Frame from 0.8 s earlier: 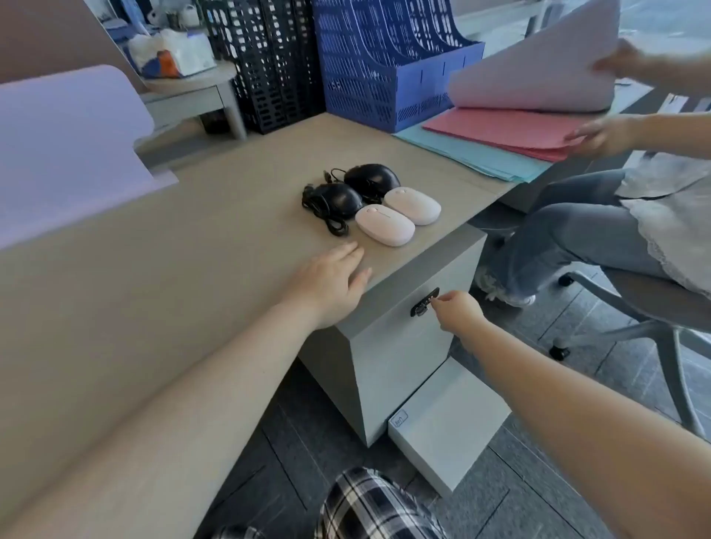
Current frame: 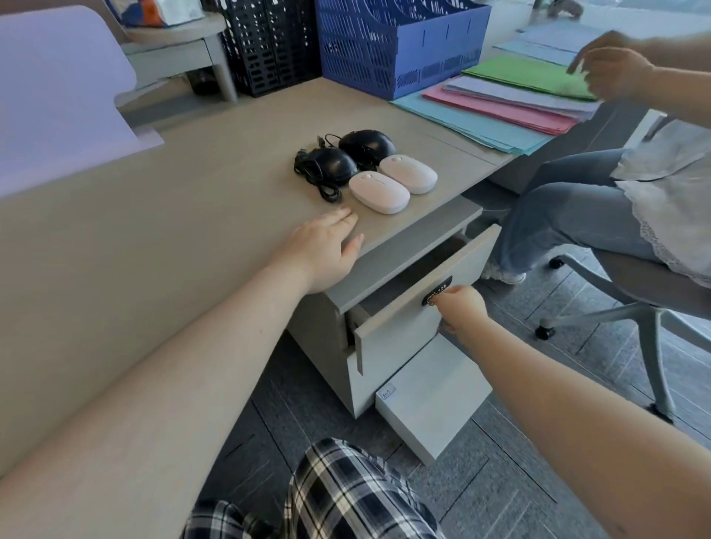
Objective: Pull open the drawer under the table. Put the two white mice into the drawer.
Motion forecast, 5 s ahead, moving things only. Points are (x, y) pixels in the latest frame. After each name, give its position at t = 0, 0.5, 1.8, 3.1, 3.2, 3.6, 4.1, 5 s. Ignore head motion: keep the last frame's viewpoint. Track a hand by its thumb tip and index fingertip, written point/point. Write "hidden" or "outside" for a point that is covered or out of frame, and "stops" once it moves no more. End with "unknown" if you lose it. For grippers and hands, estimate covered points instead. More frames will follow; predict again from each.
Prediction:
beige cabinet drawer: (418, 300) (426, 302) (478, 357) stops
white wireless mouse: (379, 192) (379, 192) (379, 192) (424, 209) (445, 224) (459, 311) (431, 320) (418, 317)
white wireless mouse: (408, 173) (408, 173) (408, 173) (442, 182) (462, 190) (477, 285) (439, 300) (441, 297)
left hand: (357, 234)/(353, 211) (367, 257)/(354, 220) (367, 241)/(353, 248) (453, 228)/(401, 170) (475, 244)/(423, 183) (479, 325)/(442, 272) (442, 330)/(414, 276) (452, 237)/(445, 235)
right hand: (440, 300)/(443, 297) (449, 314)/(430, 314) (527, 341)/(530, 350) (433, 197)/(453, 170) (453, 207)/(471, 189) (474, 301)/(488, 289) (436, 309)/(445, 291) (457, 223)/(472, 250)

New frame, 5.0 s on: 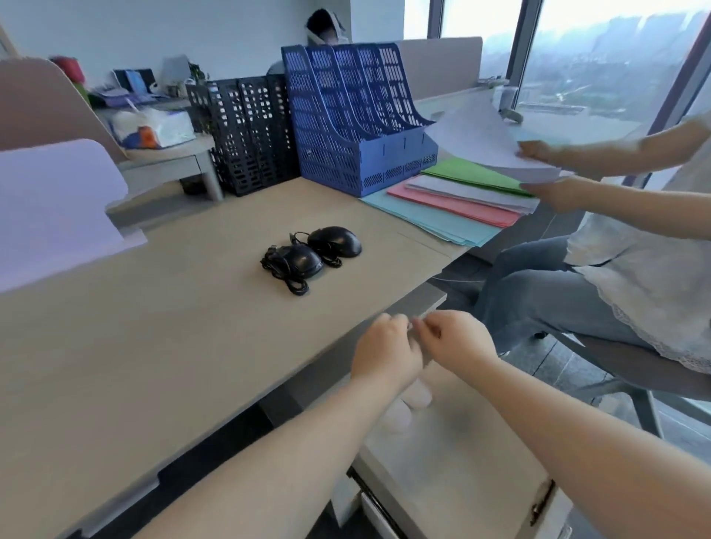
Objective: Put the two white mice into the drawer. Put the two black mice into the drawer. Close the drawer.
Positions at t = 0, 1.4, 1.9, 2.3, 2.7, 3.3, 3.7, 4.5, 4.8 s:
beige cabinet drawer: (461, 456) (461, 456) (461, 456) (461, 456) (461, 456) (461, 456) (461, 456) (442, 447) (410, 426)
black wired mouse: (297, 262) (310, 278) (408, 309) (409, 388) (409, 453) (441, 479) (441, 479) (413, 447) (413, 447)
black wired mouse: (334, 242) (357, 254) (460, 311) (484, 388) (470, 424) (455, 426) (455, 425) (447, 421) (447, 421)
left hand: (409, 332)/(404, 329) (313, 290)/(307, 265) (407, 337)/(413, 313) (442, 427)/(443, 401) (434, 458)/(437, 438) (441, 475)/(436, 444) (437, 469)/(433, 436) (369, 313)/(350, 274) (342, 289)/(315, 273)
right hand: (416, 316)/(433, 342) (356, 261)/(370, 243) (464, 320)/(469, 305) (486, 397)/(492, 391) (471, 436)/(481, 418) (468, 443)/(458, 414) (467, 441)/(460, 412) (535, 406)/(541, 387) (479, 375)/(482, 362)

